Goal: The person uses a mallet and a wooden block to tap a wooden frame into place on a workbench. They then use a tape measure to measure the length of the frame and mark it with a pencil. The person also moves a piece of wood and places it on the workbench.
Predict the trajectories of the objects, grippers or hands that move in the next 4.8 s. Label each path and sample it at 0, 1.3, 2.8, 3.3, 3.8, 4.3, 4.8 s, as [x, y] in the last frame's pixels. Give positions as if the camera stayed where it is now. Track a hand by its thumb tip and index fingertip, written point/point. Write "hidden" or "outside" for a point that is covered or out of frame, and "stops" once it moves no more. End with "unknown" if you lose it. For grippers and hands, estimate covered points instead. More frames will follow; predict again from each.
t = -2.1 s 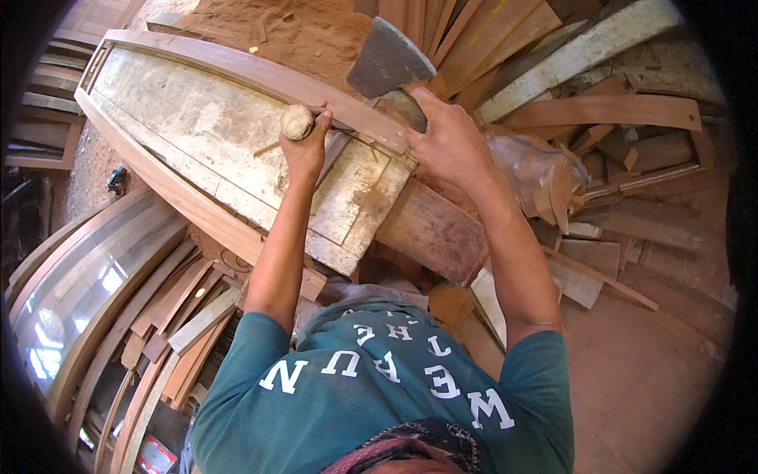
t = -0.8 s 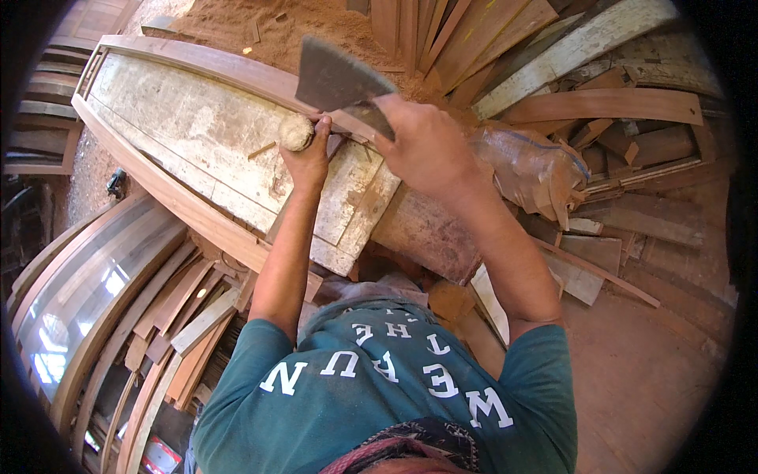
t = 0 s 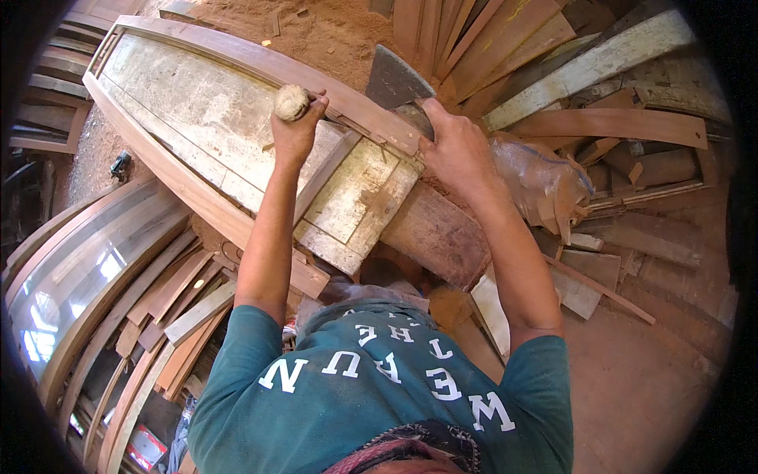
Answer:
hatchet with wooden handle: [411, 107] [408, 154] [463, 264] hidden hidden hidden hidden
chisel with round wooden handle: [296, 109] [309, 148] [449, 234] hidden hidden hidden hidden
left hand: [324, 99]/[320, 99] [348, 139]/[330, 123] [139, 270]/[128, 252] unknown
right hand: [425, 136]/[430, 118] [388, 168]/[396, 147] [472, 244]/[489, 244] unknown

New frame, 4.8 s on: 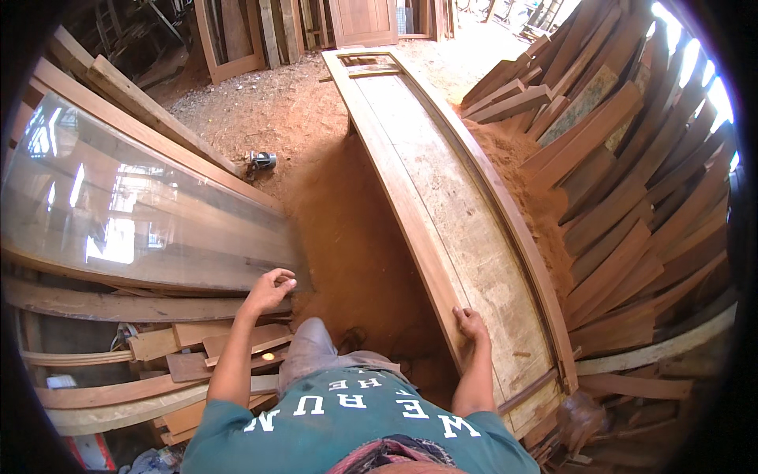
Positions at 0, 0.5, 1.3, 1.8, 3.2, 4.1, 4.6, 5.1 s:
long wooden frame: [464, 213] [464, 213] [421, 167] [431, 156] [497, 180] [400, 161] [376, 160] [410, 146]
left hand: [295, 281]/[293, 276] [353, 225]/[351, 227] [364, 164]/[359, 182] [372, 159]/[374, 172] [416, 137]/[423, 151] [332, 133]/[338, 138] [323, 167]/[330, 164] [360, 160]/[369, 157]
right hand: [455, 307]/[458, 320] [450, 312]/[452, 321] [506, 201]/[506, 215] [519, 189]/[519, 207] [517, 111]/[540, 131] [460, 227]/[480, 219] [447, 216]/[463, 207] [484, 202]/[499, 191]

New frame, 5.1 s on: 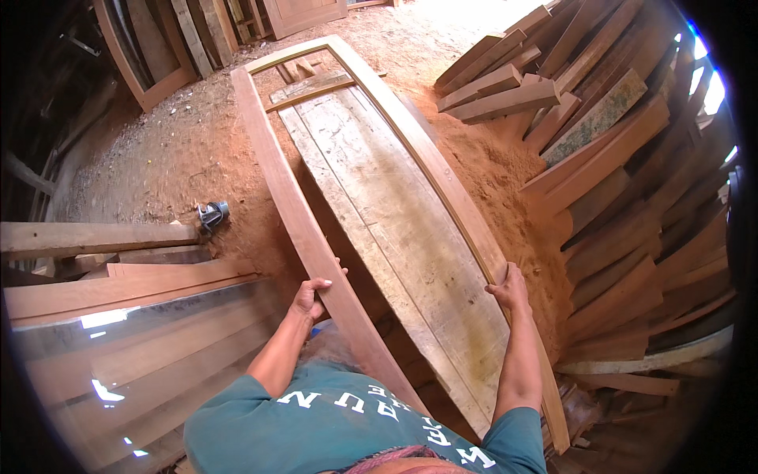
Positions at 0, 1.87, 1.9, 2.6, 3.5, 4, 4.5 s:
hatchet with wooden handle: hidden [534, 465] [534, 465] [534, 465] [525, 451] [531, 448] [535, 471]
chisel with round wooden handle: hidden [547, 465] [547, 465] [544, 462] [523, 444] [526, 445] [541, 464]
long wooden frame: [391, 243] [509, 389] [509, 390] [521, 410] stops
left hand: [328, 284]/[337, 261] [464, 414]/[468, 402] [464, 414]/[468, 403] [492, 418]/[499, 408] [487, 454]/[490, 443] [474, 456]/[480, 446] [534, 469]/[551, 464]
right hand: [489, 289]/[507, 269] [466, 445]/[460, 446] [466, 445]/[460, 446] [529, 467]/[530, 469] [531, 445]/[526, 449] [533, 441]/[532, 445] [552, 461]/[548, 455]

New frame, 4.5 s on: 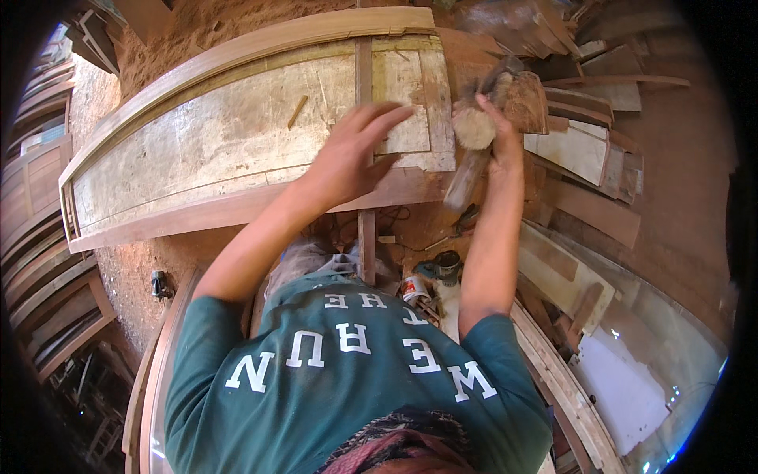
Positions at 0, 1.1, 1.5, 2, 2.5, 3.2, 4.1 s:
hatchet with wooden handle: [483, 140] [501, 205] [505, 206] [513, 200] [506, 202] [497, 210] [474, 194]
chisel with round wooden handle: [476, 121] [376, 125] [380, 141] [382, 145] [367, 143] [375, 145] [352, 42]
left hand: [390, 156]/[407, 115] [404, 130]/[389, 123] [410, 148]/[396, 140] [409, 156]/[401, 144] [395, 140]/[384, 140] [407, 154]/[393, 150] [374, 51]/[362, 42]
right hand: [481, 100]/[472, 96] [466, 210]/[480, 209] [470, 211]/[484, 211] [458, 213]/[467, 194] [478, 210]/[498, 196] [471, 224]/[487, 210] [456, 211]/[468, 199]

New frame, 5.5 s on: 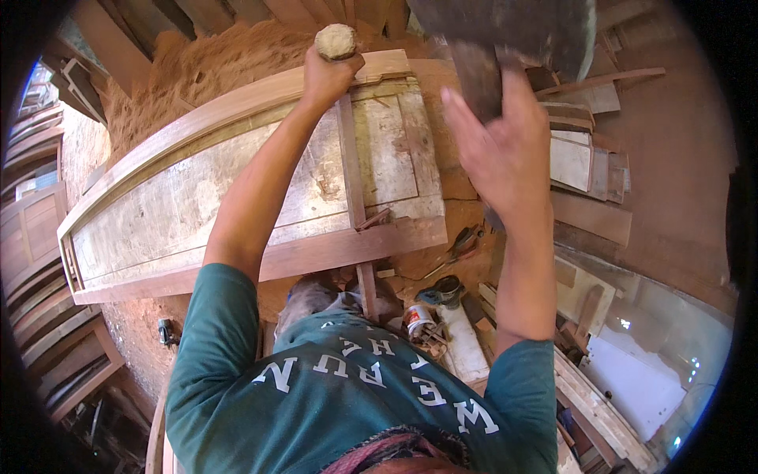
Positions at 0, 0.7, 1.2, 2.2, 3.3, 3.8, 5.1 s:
hatchet with wooden handle: [482, 81] [437, 57] [442, 64] [423, 59] [420, 54] [375, 53] [479, 198]
chisel with round wooden handle: [339, 55] [339, 49] [342, 52] [346, 53] [328, 51] [331, 56] [464, 193]
left hand: [362, 55]/[356, 49] [365, 46]/[358, 42] [367, 49]/[360, 44] [376, 51]/[368, 46] [356, 49]/[348, 44] [355, 54]/[349, 40] [386, 140]/[376, 99]
right hand: [453, 99]/[470, 75] [429, 82]/[443, 69] [437, 94]/[450, 82] [427, 87]/[438, 75] [421, 86]/[431, 75] [390, 85]/[397, 73] [472, 175]/[474, 169]

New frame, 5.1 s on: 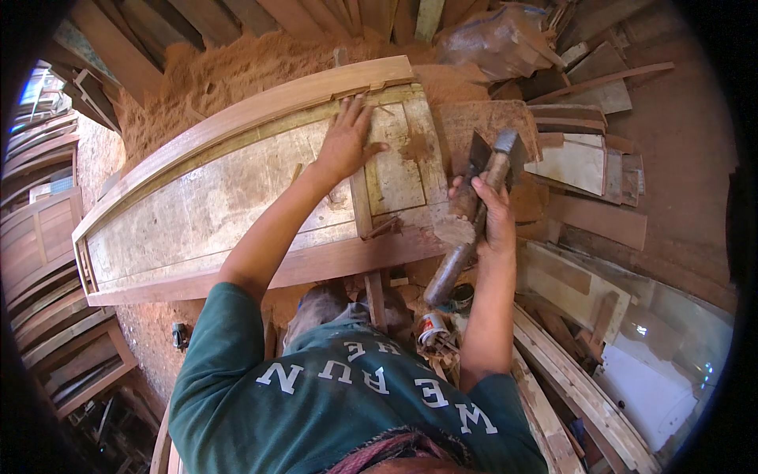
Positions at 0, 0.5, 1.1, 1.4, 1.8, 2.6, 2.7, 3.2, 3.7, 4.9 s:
hatchet with wooden handle: [482, 204] [506, 214] [521, 209] [518, 216] [508, 221] [504, 222] [505, 232] [476, 343] [398, 343] hidden
chisel with round wooden handle: [467, 199] [487, 215] [496, 216] [496, 225] [485, 238] [480, 241] [480, 246] [466, 335] [391, 335] hidden
left hand: [389, 148]/[377, 108] [359, 102]/[363, 102] [364, 100]/[364, 99] [338, 97]/[339, 98] [331, 100]/[334, 101] [346, 148]/[335, 124] [344, 186]/[337, 159] [365, 232]/[368, 216] [349, 219]/[351, 209] [335, 191]/[331, 178]
right hand: [475, 181]/[477, 174] [499, 200]/[505, 195] [507, 200]/[514, 195] [509, 205]/[515, 199] [495, 218]/[502, 211] [486, 224]/[494, 211] [489, 227]/[499, 214] [471, 329]/[484, 322] [399, 331]/[406, 329] [396, 311]/[398, 310]

